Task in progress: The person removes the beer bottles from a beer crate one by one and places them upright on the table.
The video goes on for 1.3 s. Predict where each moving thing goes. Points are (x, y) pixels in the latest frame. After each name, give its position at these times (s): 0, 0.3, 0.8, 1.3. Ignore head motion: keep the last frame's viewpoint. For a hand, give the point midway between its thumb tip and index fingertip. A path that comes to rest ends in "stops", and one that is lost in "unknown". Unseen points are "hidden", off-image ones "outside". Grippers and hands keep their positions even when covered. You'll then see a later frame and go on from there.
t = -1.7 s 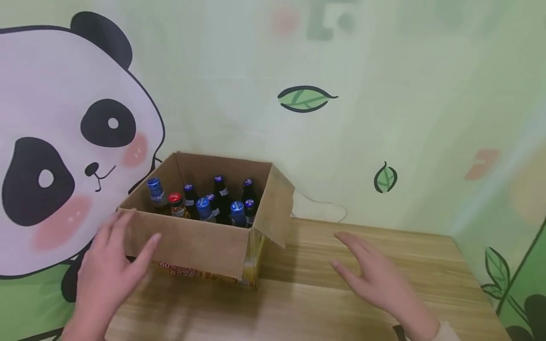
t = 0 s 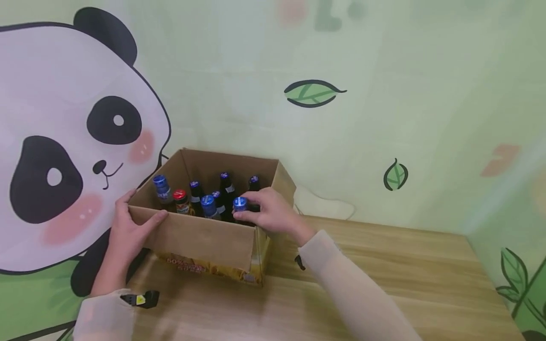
amber beer bottle with dark blue neck foil: (241, 210) (244, 207) (243, 193) (245, 168)
right hand: (237, 211) (236, 195) (232, 165) (238, 111)

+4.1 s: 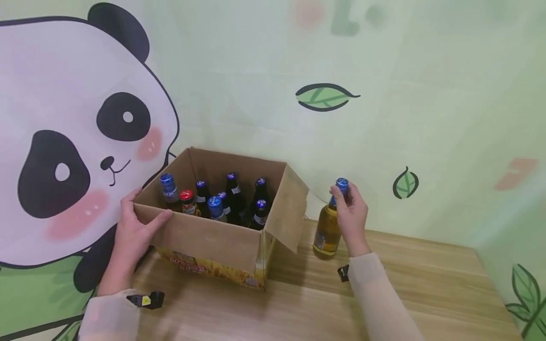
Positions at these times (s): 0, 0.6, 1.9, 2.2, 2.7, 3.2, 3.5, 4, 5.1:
right hand: (326, 184) (328, 186) (337, 179) (318, 176) (238, 194) (215, 202) (210, 210) (211, 208) (216, 194)

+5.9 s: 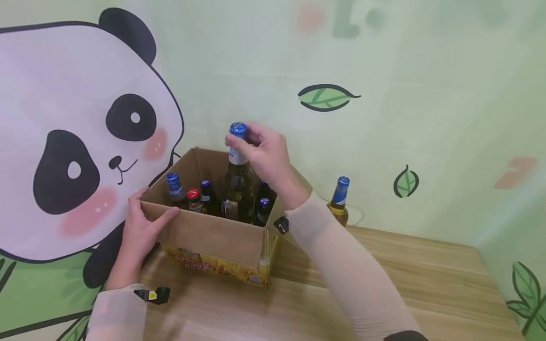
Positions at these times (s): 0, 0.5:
amber beer bottle with pale blue neck label: (239, 184) (279, 146)
right hand: (228, 138) (278, 75)

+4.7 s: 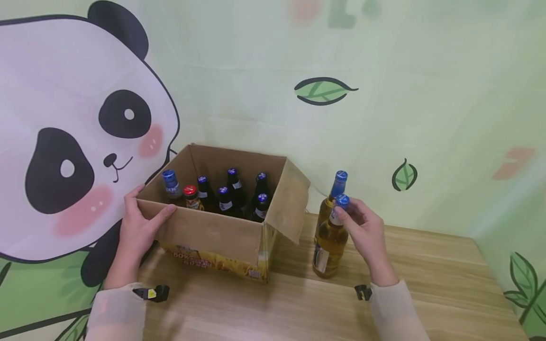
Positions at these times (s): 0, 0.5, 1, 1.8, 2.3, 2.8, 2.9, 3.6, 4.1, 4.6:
amber beer bottle with pale blue neck label: (330, 242) (317, 236) stops
right hand: (330, 202) (334, 188) (299, 161) (182, 162) (191, 197) (190, 201) (189, 202) (192, 204) (190, 197) (186, 174)

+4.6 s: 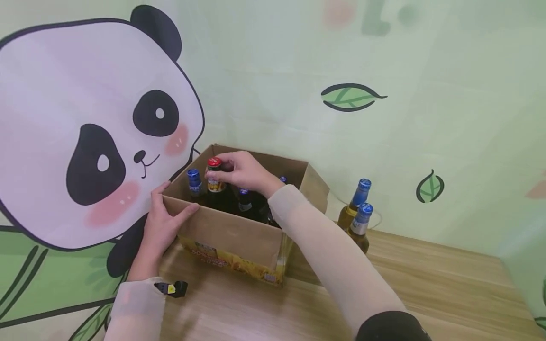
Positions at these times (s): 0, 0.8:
green beer bottle with red cap: (218, 189) (284, 148)
right hand: (210, 173) (269, 81)

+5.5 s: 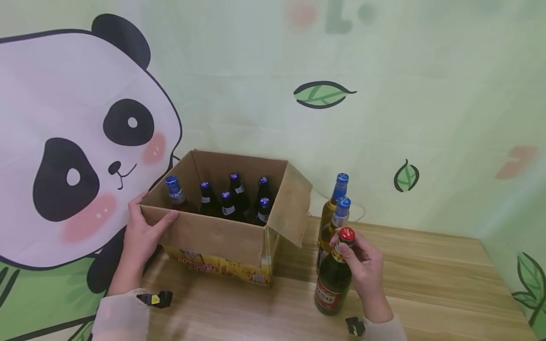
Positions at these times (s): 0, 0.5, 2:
right hand: (330, 232) (331, 231) (339, 222)

